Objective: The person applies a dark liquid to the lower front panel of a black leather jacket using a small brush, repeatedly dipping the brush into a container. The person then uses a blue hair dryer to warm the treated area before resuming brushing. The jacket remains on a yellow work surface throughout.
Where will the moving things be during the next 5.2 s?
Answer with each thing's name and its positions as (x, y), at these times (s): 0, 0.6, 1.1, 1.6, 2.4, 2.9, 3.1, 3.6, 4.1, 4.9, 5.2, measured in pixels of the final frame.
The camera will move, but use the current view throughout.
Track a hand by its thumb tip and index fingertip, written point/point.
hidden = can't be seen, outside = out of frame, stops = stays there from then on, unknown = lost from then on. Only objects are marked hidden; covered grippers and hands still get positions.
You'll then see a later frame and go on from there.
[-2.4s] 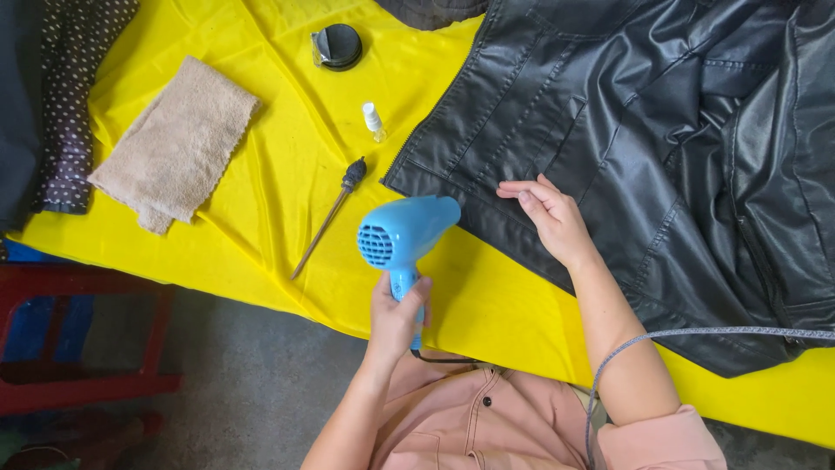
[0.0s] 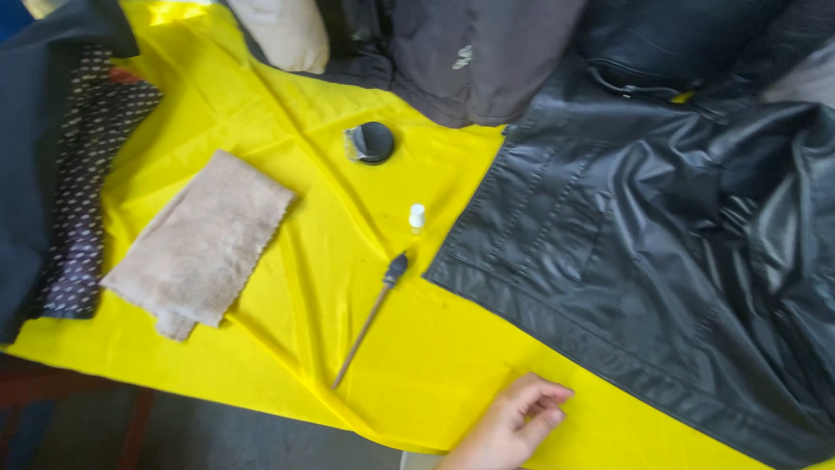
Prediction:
small brush with dark tip and thin handle: (374, 313) (383, 303) (317, 207) (356, 146) (375, 161) (544, 364) (535, 346) (538, 352) (540, 348) (522, 355) (520, 352)
left hand: (559, 411)/(567, 398) (367, 341)/(348, 311) (299, 255)/(308, 220) (334, 174)/(345, 149) (364, 210)/(367, 174) (514, 398)/(534, 368) (504, 387)/(527, 357) (511, 383)/(529, 354) (517, 389)/(530, 356) (525, 433)/(513, 362) (499, 398)/(511, 362)

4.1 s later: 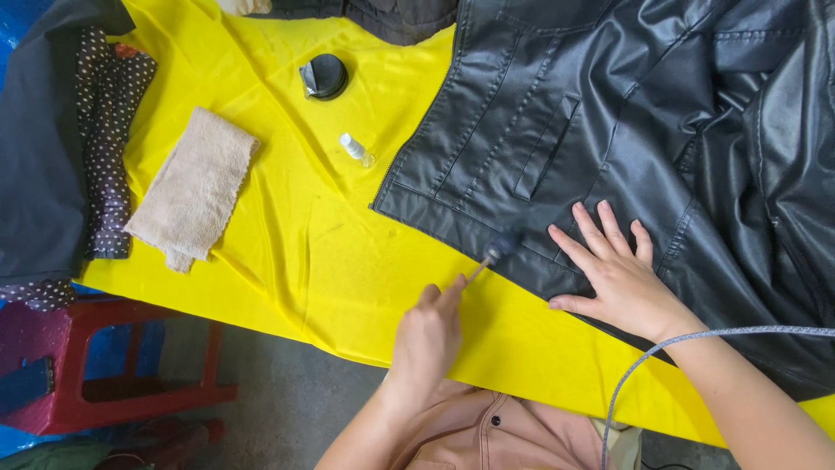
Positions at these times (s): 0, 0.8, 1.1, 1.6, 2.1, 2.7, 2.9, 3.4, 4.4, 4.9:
small brush with dark tip and thin handle: (475, 273) (459, 281) (451, 278) (452, 266) (469, 278) (468, 274) (471, 272) (499, 292) (481, 301) (475, 292)
left hand: (446, 311)/(463, 281) (457, 352)/(446, 286) (427, 320)/(441, 286) (431, 314)/(444, 270) (442, 324)/(458, 280) (436, 319)/(455, 276) (448, 335)/(463, 282) (471, 367)/(482, 296) (438, 357)/(458, 307) (447, 349)/(463, 301)

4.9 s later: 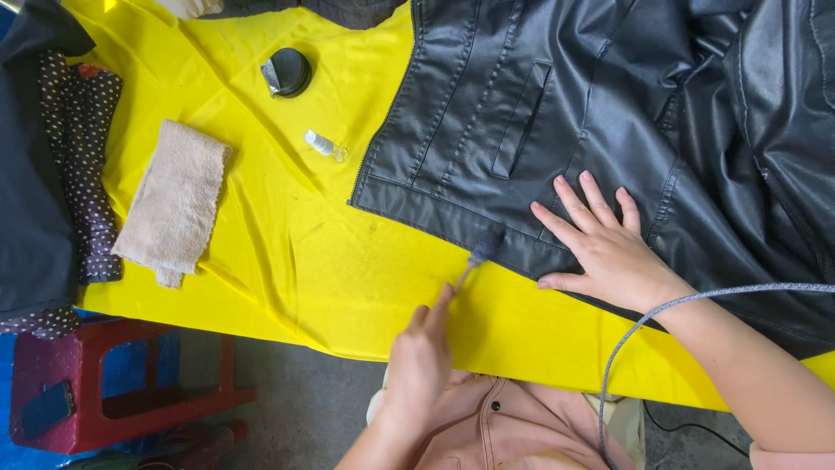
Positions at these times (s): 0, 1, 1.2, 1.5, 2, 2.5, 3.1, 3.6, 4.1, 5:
small brush with dark tip and thin handle: (462, 278) (439, 273) (394, 254) (444, 256) (442, 255) (405, 259) (385, 251) (390, 230) (372, 225) (374, 230)
left hand: (440, 338)/(450, 289) (405, 327)/(421, 284) (380, 289)/(387, 267) (415, 296)/(426, 267) (419, 296)/(427, 265) (376, 306)/(385, 269) (375, 294)/(382, 266) (375, 271)/(385, 244) (368, 271)/(371, 244) (359, 270)/(368, 241)

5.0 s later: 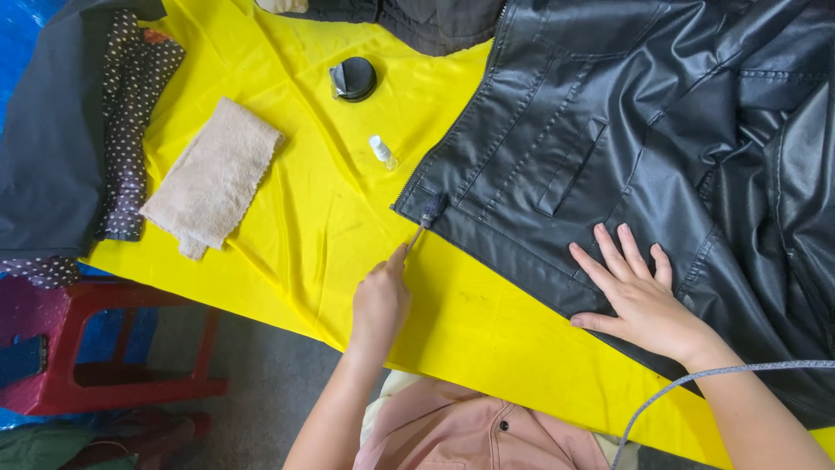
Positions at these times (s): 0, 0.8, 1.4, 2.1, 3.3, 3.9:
small brush with dark tip and thin handle: (414, 239) (389, 223) (380, 217) (406, 260) (378, 216) (441, 264)
left hand: (392, 274)/(404, 248) (370, 253)/(385, 236) (369, 245)/(377, 225) (376, 288)/(389, 264) (365, 244)/(371, 227) (422, 304)/(434, 281)

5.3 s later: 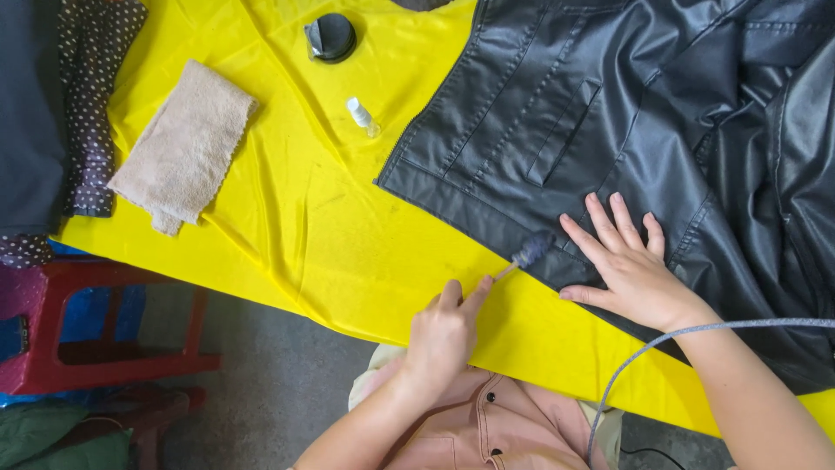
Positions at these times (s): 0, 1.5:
small brush with dark tip and thin handle: (500, 274) (495, 256)

